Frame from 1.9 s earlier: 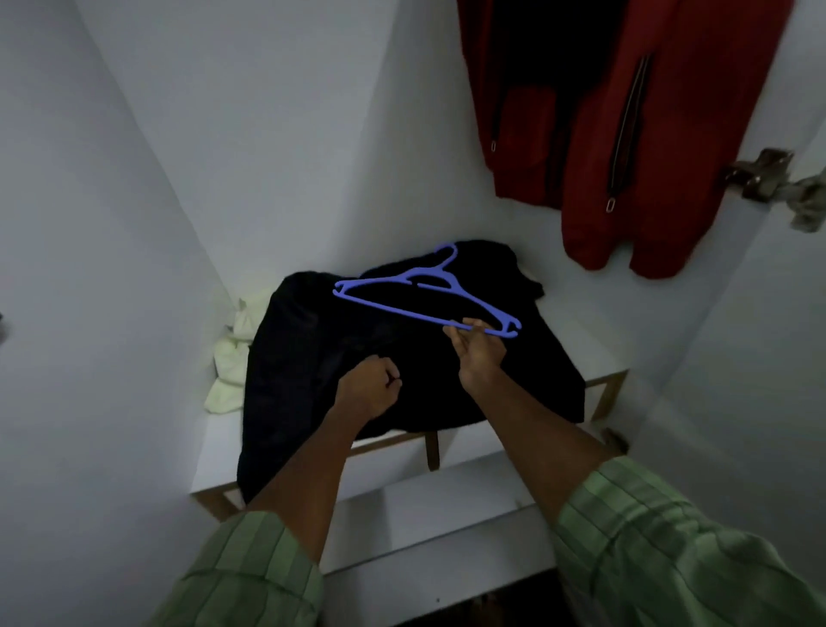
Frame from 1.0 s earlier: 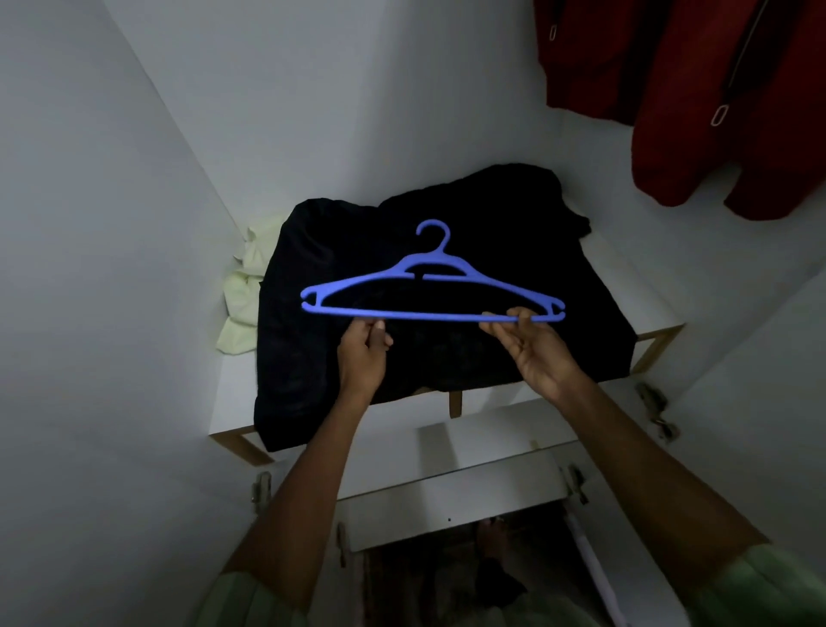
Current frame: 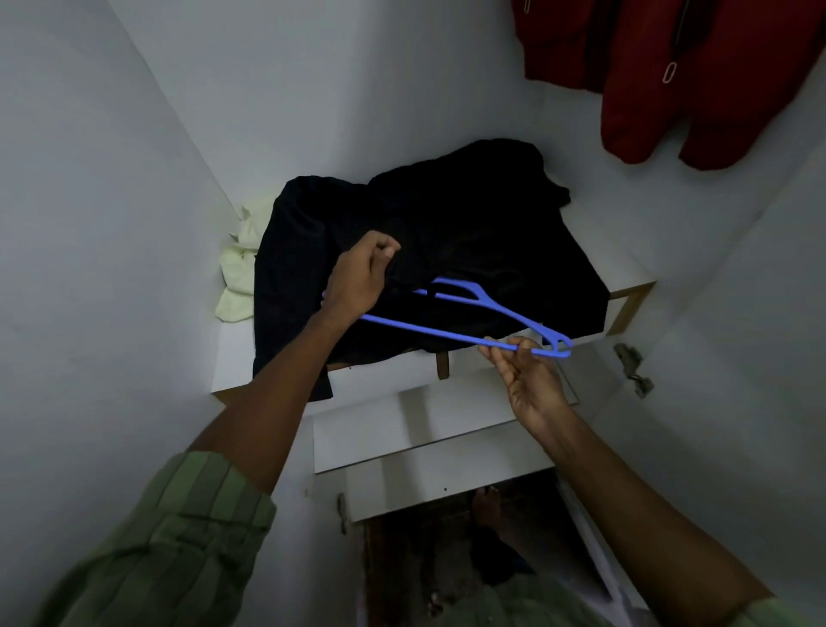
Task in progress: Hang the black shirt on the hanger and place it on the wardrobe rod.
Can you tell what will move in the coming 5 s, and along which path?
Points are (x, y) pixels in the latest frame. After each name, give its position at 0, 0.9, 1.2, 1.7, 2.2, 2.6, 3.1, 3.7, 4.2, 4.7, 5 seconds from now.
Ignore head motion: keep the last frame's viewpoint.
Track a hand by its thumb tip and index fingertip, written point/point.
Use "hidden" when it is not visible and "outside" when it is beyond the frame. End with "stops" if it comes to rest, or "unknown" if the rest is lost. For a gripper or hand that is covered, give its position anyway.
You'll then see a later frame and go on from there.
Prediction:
blue plastic hanger: (445, 306) (443, 293) (433, 290) (420, 278) (436, 288) (428, 287) (428, 302) (444, 296) (449, 302) (454, 309) hidden
left hand: (388, 247)/(393, 251) (429, 315)/(434, 342) (422, 303)/(422, 312) (405, 285)/(401, 296) (420, 293)/(423, 302) (423, 293)/(418, 288) (414, 311)/(415, 302) (420, 303)/(413, 268) (403, 299)/(417, 300) (409, 327)/(414, 314) (405, 316)/(414, 308)
right hand: (515, 343)/(505, 345) (483, 310)/(470, 314) (472, 304)/(460, 311) (488, 299)/(483, 281) (512, 236)/(510, 251) (464, 280)/(472, 272) (434, 304)/(444, 303) (464, 300)/(447, 294) (450, 307)/(429, 298) (467, 301)/(460, 301) (452, 314)/(469, 329)

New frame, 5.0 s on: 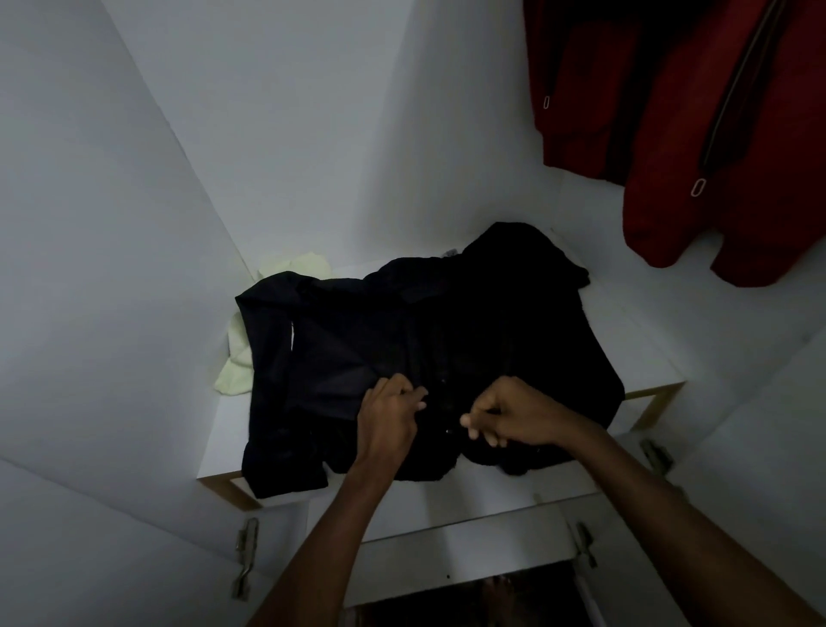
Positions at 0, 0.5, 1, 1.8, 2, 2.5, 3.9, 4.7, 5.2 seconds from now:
black shirt: (426, 359) (430, 365) (436, 366) (445, 338) (438, 352) (437, 347) (430, 354) stops
left hand: (411, 404)/(421, 396) (423, 393)/(431, 391) (451, 401)/(454, 411) (384, 261)/(358, 204) (390, 296)/(370, 248) (435, 346)/(435, 345) (410, 358)/(423, 360) (413, 365)/(417, 360) (405, 350)/(414, 348)
right hand: (461, 414)/(479, 433) (487, 385)/(471, 385) (475, 390)/(457, 385) (474, 383)/(460, 373) (473, 384)/(460, 374) (490, 361)/(474, 356) (465, 362)/(449, 364) (470, 338)/(461, 338) (443, 355)/(440, 341)

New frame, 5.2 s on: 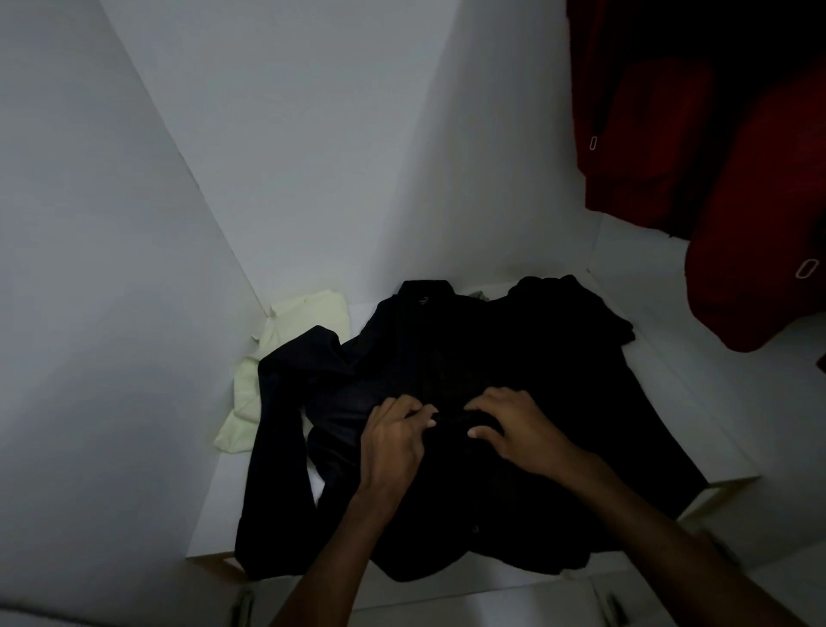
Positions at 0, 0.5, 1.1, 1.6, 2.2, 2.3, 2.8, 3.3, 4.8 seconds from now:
blue plastic hanger: hidden hidden hidden (436, 335) (438, 332) (433, 335) (434, 340) (449, 336) (460, 408)
black shirt: (458, 427) (454, 426) (457, 428) (459, 440) (456, 439) (454, 442) (454, 439) (456, 440) (462, 509)
left hand: (425, 419)/(435, 415) (422, 410)/(432, 418) (415, 427)/(425, 415) (416, 416)/(426, 408) (415, 403)/(420, 398) (415, 409)/(413, 389) (402, 402)/(413, 389) (411, 408)/(427, 403) (397, 473)/(407, 466)
right hand: (469, 426)/(465, 407) (482, 417)/(463, 414) (478, 420)/(471, 420) (465, 420)/(469, 418) (482, 409)/(463, 399) (479, 408)/(461, 399) (458, 397)/(471, 403) (491, 402)/(478, 396) (544, 483)/(527, 471)

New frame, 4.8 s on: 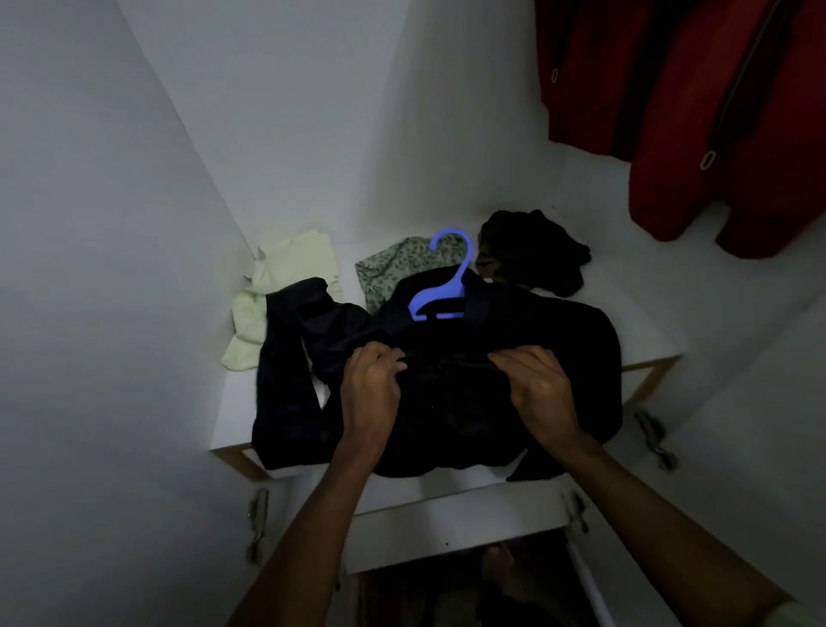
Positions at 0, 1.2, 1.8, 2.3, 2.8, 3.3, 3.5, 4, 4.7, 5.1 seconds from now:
blue plastic hanger: (441, 308) outside (716, 612) (651, 567) (609, 567) (632, 545) (640, 540) (625, 530) (499, 556) (440, 550)
black shirt: (445, 388) outside outside outside outside outside outside outside outside outside
left hand: (390, 365)/(398, 360) outside (452, 608)/(469, 610) (390, 571)/(395, 622) outside/(448, 616) (437, 624)/(429, 601) (429, 605)/(430, 592) (384, 589)/(388, 583) (473, 561)/(472, 529) (416, 545)/(429, 541)
right hand: (511, 361)/(497, 354) (679, 577)/(671, 611) (733, 530)/(716, 567) (660, 507)/(643, 531) (614, 506)/(601, 536) (646, 467)/(635, 505) (654, 465)/(645, 501) (639, 468)/(616, 492) (562, 568)/(540, 525) (628, 501)/(621, 516)

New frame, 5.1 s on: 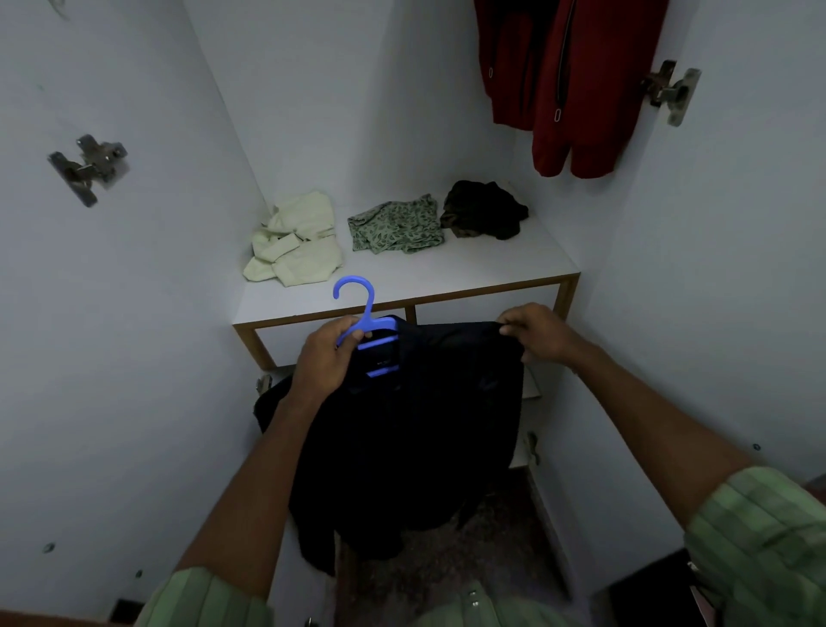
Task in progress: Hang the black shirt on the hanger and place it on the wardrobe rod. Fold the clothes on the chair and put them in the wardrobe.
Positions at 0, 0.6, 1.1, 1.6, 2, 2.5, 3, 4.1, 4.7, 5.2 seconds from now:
blue plastic hanger: (376, 336) (397, 332) (401, 288) (398, 186) (424, 32) outside outside outside hidden hidden
black shirt: (407, 433) (408, 418) (405, 396) (378, 273) outside outside outside outside (573, 194) (573, 194)
left hand: (360, 329)/(369, 332) (377, 322)/(383, 326) (382, 283)/(383, 281) (367, 210)/(370, 185) (378, 80)/(389, 59) outside outside outside (534, 132)/(534, 94) (527, 230)/(545, 220)
right hand: (505, 331)/(500, 340) (450, 362)/(448, 354) (456, 296)/(450, 295) (471, 204)/(461, 191) (507, 59)/(498, 45) outside outside outside (544, 147)/(572, 105) (565, 247)/(564, 224)

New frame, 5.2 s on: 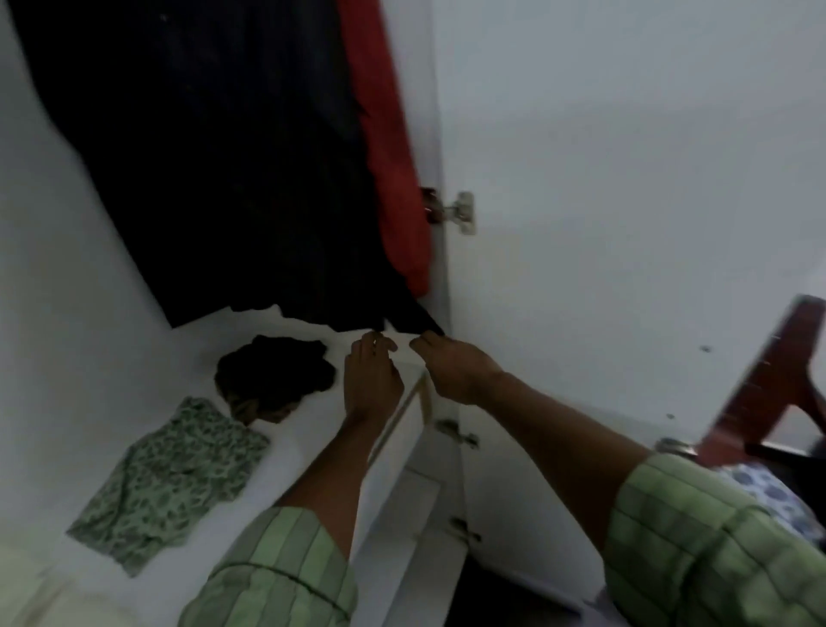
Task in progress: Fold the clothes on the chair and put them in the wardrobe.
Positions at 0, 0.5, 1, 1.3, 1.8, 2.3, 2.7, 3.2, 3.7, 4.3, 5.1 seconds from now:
purple and white patterned cloth: (764, 494) (764, 494) (764, 494) (764, 494) (765, 485) (754, 497) (818, 505) (786, 580) (517, 586) (279, 573) outside
left hand: (381, 374)/(392, 354) (677, 535)/(691, 526) (790, 533)/(792, 527) (761, 502)/(768, 501) (762, 506)/(758, 504) (756, 533)/(756, 531) (815, 540)/outside outside outside (263, 617)/outside outside
right hand: (441, 370)/(419, 349) (755, 558)/(746, 536) outside outside (796, 488)/(799, 480) (789, 508)/(792, 509) (817, 512)/(804, 501) (793, 568)/(782, 564) (578, 570)/(538, 561) (335, 532)/(292, 476) outside

